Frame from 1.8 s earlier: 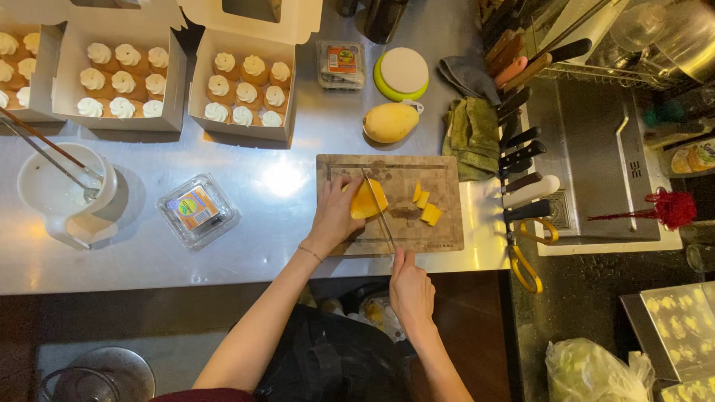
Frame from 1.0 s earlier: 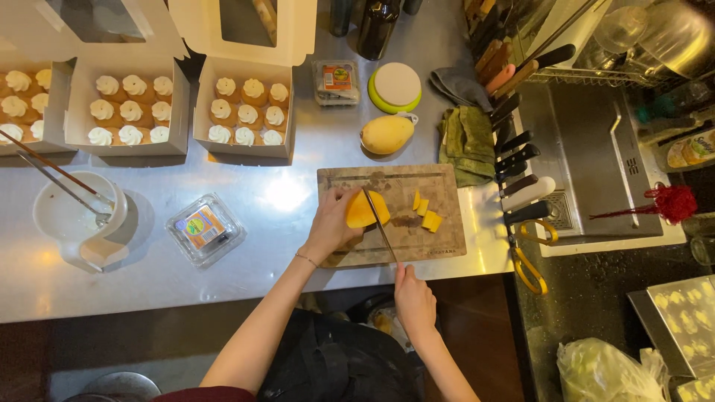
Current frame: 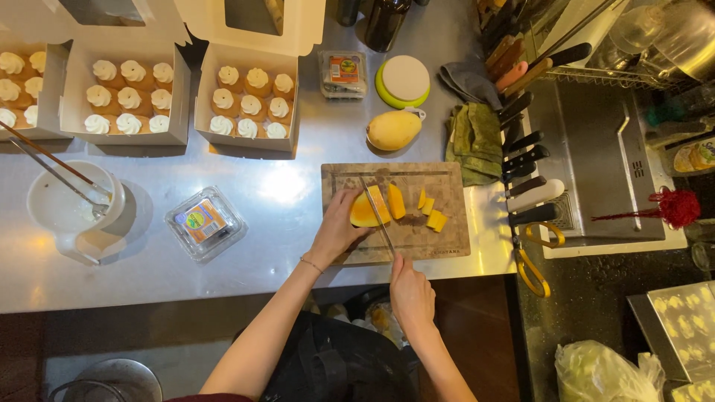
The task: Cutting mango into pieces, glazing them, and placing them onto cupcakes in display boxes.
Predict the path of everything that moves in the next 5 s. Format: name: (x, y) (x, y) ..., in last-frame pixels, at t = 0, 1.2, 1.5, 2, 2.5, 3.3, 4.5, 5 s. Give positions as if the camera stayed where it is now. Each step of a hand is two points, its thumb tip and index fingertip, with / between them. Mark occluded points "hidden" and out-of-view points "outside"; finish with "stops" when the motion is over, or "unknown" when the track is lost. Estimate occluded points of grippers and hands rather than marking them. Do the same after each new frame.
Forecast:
large kitchen knife with black handle: (383, 228) (370, 239) (370, 238) (357, 222) (383, 229) (448, 278) (299, 291) (296, 307)
mango piece with rounded tip: (364, 209) (352, 216) (351, 216) (347, 216) (342, 200) (342, 191) stops
thick mango slice: (380, 204) (380, 204) (380, 204) (380, 204) (383, 209) (390, 218) (330, 250) (328, 254)
left hand: (374, 233)/(362, 190) (360, 234)/(351, 206) (357, 234)/(350, 204) (354, 232)/(346, 201) (351, 218)/(339, 186) (377, 208)/(389, 203) (302, 217)/(323, 225) (288, 229)/(320, 226)
right hand: (398, 254)/(402, 268) (388, 275)/(396, 288) (388, 275)/(397, 289) (368, 251)/(377, 264) (400, 264)/(372, 288) (455, 307)/(438, 280) (348, 326)/(351, 277) (350, 333)/(350, 287)

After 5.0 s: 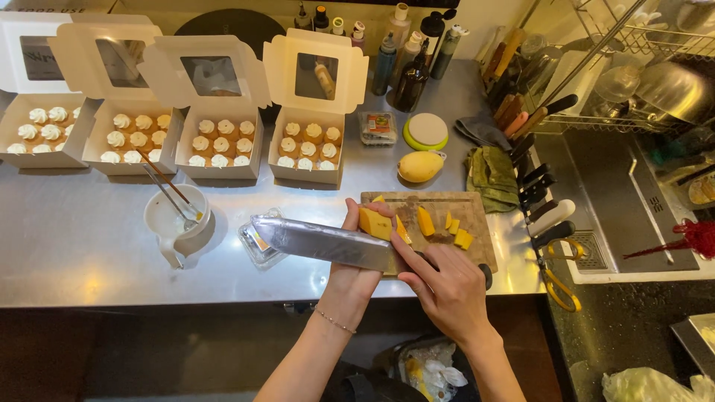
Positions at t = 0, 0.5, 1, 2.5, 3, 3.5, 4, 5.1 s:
large kitchen knife with black handle: (355, 250) (356, 244) (355, 241) (356, 215) (406, 242) (411, 274) (407, 277) (403, 278)
thick mango slice: (375, 223) (378, 225) (378, 226) (378, 255) (390, 280) (380, 247) (389, 244) (391, 244)
strip of mango peel: hidden hidden (387, 243) (397, 247) (418, 290) (419, 309) (413, 308) (409, 312)
left hand: (347, 201)/(369, 202) (356, 198)/(367, 206) (357, 193)/(372, 207) (352, 195)/(422, 191) (395, 293)/(399, 271) (384, 260)/(377, 236) (382, 258)/(385, 241) (382, 258)/(384, 245)
right hand: (396, 271)/(394, 233) (402, 270)/(401, 229) (406, 270)/(399, 232) (411, 250)/(399, 217) (435, 293)/(435, 276) (437, 314)/(427, 311) (429, 313)/(423, 309) (426, 316)/(419, 310)

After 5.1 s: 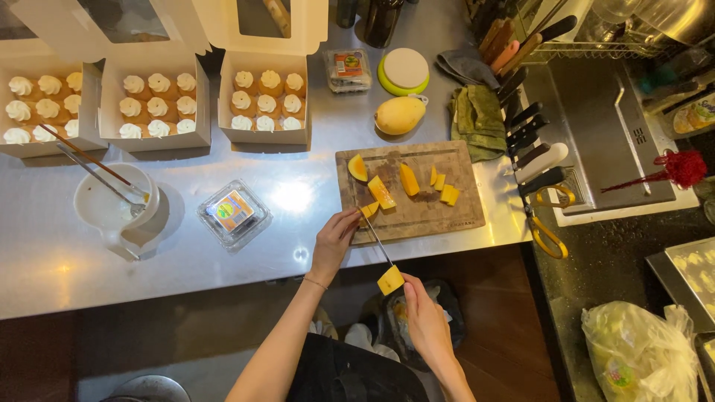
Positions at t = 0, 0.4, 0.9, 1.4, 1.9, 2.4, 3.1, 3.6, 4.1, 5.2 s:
large kitchen knife with black handle: (382, 248) (394, 269) (486, 350) (426, 254) (371, 252) (372, 256) (372, 272) (380, 268) (373, 274) (358, 260)
mango slice with sticker: (381, 192) (381, 192) (387, 200) (422, 206) (405, 220) (414, 231) (425, 251) (433, 259) (430, 266) (424, 285)
strip of mango peel: (390, 280) (401, 303) (467, 335) hidden hidden hidden hidden hidden hidden hidden
left hand: (358, 226)/(360, 212) (368, 228)/(358, 207) (390, 208)/(374, 178) (390, 164)/(401, 176) (369, 181)/(387, 185) (375, 181)/(389, 195) (382, 188)/(398, 206) (391, 188)/(406, 210) (340, 179)/(407, 228) (323, 209)/(405, 252)
right hand: (408, 288)/(401, 279) (421, 310)/(407, 303) (506, 356)/(478, 356) (454, 290)/(461, 248) (416, 275)/(414, 234) (420, 281)/(420, 238) (422, 297)/(433, 244) (435, 302)/(441, 247) (430, 306)/(434, 246) (427, 298)/(422, 245)

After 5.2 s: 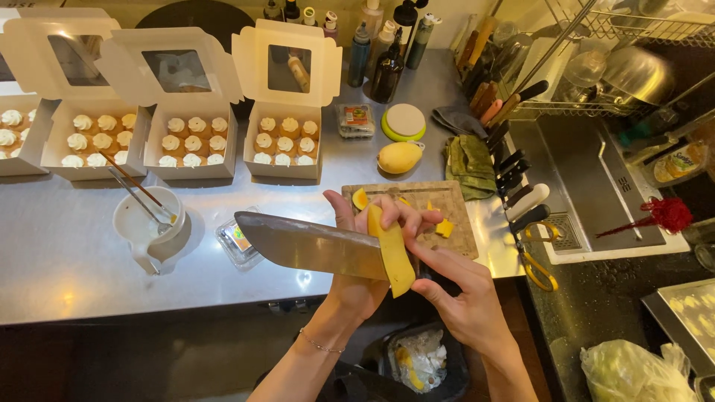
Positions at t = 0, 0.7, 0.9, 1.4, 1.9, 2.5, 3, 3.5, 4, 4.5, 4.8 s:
large kitchen knife with black handle: (351, 254) (349, 231) (356, 222) (371, 233) (389, 289) (410, 263) (412, 274) (408, 274) (410, 277) (401, 274) (436, 312)
mango slice with sticker: (383, 232) (381, 267) (385, 268) (383, 263) (310, 258) (384, 240) (390, 234) stops
long strip of mango peel: (397, 259) (405, 244) (412, 244) (423, 256) (410, 298) (426, 286) (428, 303) (422, 299) (427, 308) (414, 298) (453, 347)
left hand: (321, 198)/(383, 234) (341, 206)/(387, 239) (369, 205)/(391, 241) (406, 272)/(404, 257) (320, 257)/(317, 248) (388, 249)/(388, 229) (387, 246)/(389, 232) (381, 246)/(389, 233) (383, 247)/(384, 234) (380, 243)/(386, 235) (389, 243)/(384, 228)
right hand: (408, 286)/(405, 244) (409, 273)/(408, 235) (413, 270)/(415, 230) (421, 280)/(429, 253) (403, 308)/(401, 293) (428, 287)/(425, 285) (430, 312)/(429, 303) (427, 307)/(423, 295) (432, 319)/(428, 307) (419, 298)/(416, 299) (458, 349)/(446, 349)

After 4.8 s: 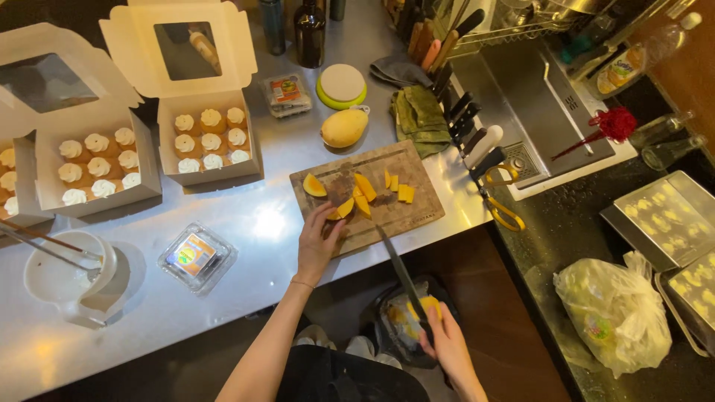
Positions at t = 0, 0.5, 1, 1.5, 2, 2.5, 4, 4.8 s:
large kitchen knife with black handle: (404, 279) (467, 293) (360, 215) (317, 223) (319, 219) (309, 242) (341, 213) (353, 270)
mango end slice: (365, 186) (367, 174) (375, 195) (341, 206) (355, 211) (352, 222) hidden (266, 258)
piece of mango peel: hidden hidden hidden hidden hidden hidden (387, 230) (359, 277)
left hand: (344, 225)/(334, 210) (373, 189)/(360, 162) (339, 163)/(350, 174) (301, 180)/(318, 188) (318, 176)/(334, 187) (311, 172)/(340, 192) (359, 228)/(376, 190) (278, 263)/(269, 248)
right hand: (432, 309)/(421, 312) (481, 313)/(477, 318) (398, 254)/(402, 216) (364, 256)/(362, 213) (375, 255)/(377, 220) (378, 271)/(370, 222) (410, 254)/(408, 201) (374, 279)/(363, 276)

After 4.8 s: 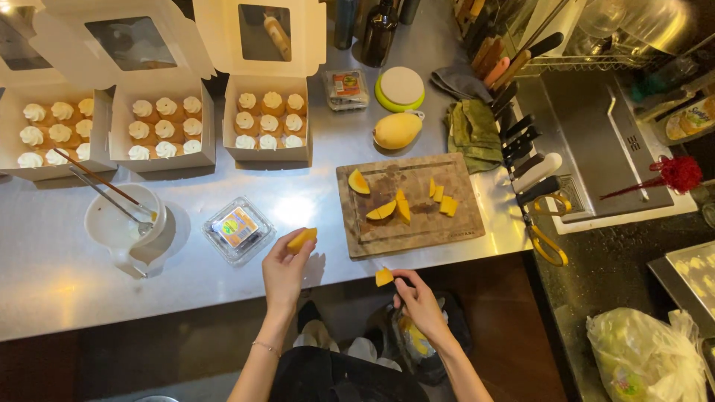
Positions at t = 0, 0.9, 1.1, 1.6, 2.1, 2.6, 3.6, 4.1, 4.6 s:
large kitchen knife with black handle: (380, 268) (399, 244) (399, 244) (406, 266) (497, 367) (475, 256) (358, 203) (326, 210) (329, 202)
mango piece with rounded tip: (359, 181) (359, 181) (359, 181) (359, 181) (359, 181) (372, 184) (362, 199) stops
mango end slice: (302, 239) (387, 204) (388, 203) (388, 207) (400, 204) (400, 204) hidden hidden hidden
piece of mango peel: (384, 276) (406, 268) (405, 267) (413, 295) (468, 357) (448, 347) hidden hidden hidden
left hand: (312, 246)/(306, 230) (378, 216)/(380, 203) (377, 217)/(380, 204) (381, 217)/(384, 199) (390, 205)/(388, 191) (385, 199)/(370, 171) (322, 157)/(357, 179) (293, 171)/(361, 178) (276, 182)/(358, 180)
right hand: (399, 281)/(389, 276) (418, 280)/(412, 274) (415, 277)/(410, 273) (426, 309)/(417, 304) (514, 372)/(488, 368) (479, 295)/(461, 275) (400, 259)/(387, 227) (373, 258)/(369, 225) (371, 252)/(372, 217)

